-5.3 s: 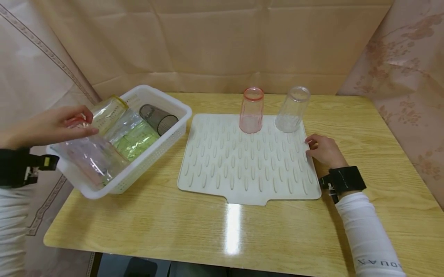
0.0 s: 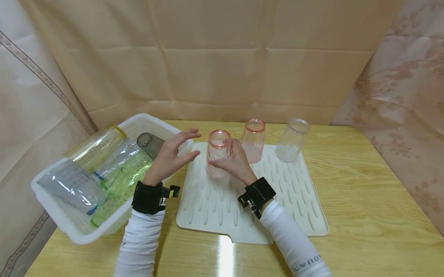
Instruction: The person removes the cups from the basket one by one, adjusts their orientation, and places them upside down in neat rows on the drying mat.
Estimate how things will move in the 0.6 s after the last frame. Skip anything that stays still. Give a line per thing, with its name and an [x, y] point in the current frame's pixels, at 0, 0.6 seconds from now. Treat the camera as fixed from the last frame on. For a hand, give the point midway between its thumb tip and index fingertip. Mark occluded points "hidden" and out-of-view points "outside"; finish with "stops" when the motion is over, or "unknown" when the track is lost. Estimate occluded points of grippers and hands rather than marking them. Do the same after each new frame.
pink translucent cup: [219, 154] [214, 144]
right hand: [218, 151] [212, 141]

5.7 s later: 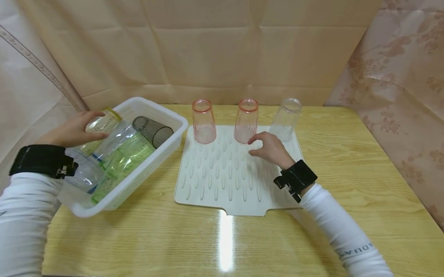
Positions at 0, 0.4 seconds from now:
right hand: [250, 148] [264, 149]

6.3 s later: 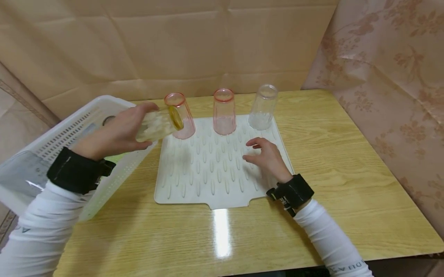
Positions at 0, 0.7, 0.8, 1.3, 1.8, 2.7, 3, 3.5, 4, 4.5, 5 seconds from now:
yellow translucent cup: [157, 125] [175, 128] [178, 129] [187, 134] [195, 137] [204, 138] [209, 141] [211, 142] [227, 138] [246, 132] [260, 127]
left hand: [155, 126] [172, 129] [175, 130] [185, 136] [192, 139] [202, 143] [207, 146] [208, 148] [199, 146] [190, 149] [186, 149]
right hand: [246, 151] [236, 152] [233, 153] [222, 153] [216, 149] [210, 140] [210, 137] [210, 137] [227, 129] [247, 122] [261, 118]

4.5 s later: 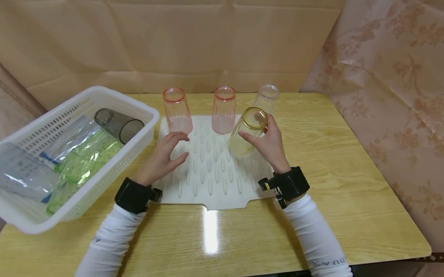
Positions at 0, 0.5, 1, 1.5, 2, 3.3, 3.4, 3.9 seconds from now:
yellow translucent cup: [248, 132] [261, 127] [269, 127] stops
left hand: [189, 148] [185, 147] [184, 147] [184, 148] [184, 149] [172, 145] [171, 145] [160, 141]
right hand: [249, 122] [263, 118] [272, 117] [273, 119] [272, 119] [276, 107] [276, 105] [273, 103]

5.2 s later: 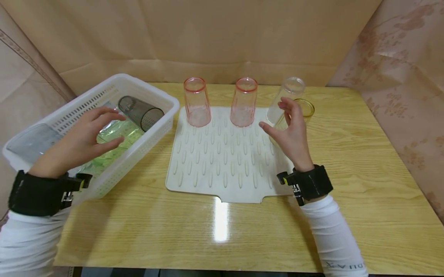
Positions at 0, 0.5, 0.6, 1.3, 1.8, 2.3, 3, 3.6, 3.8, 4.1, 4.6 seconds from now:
green translucent cup: [94, 166] [94, 166] [94, 166] [94, 166] [98, 165] [99, 157] [100, 147] [106, 134] [109, 129] [113, 125] [122, 113]
left hand: [124, 132] [124, 139] [125, 140] [127, 138] [124, 139] [119, 143] [116, 132] [118, 122] [120, 118] [123, 114] [132, 103]
right hand: [273, 112] [270, 119] [270, 120] [269, 124] [269, 127] [268, 129] [267, 130] [268, 128] stops

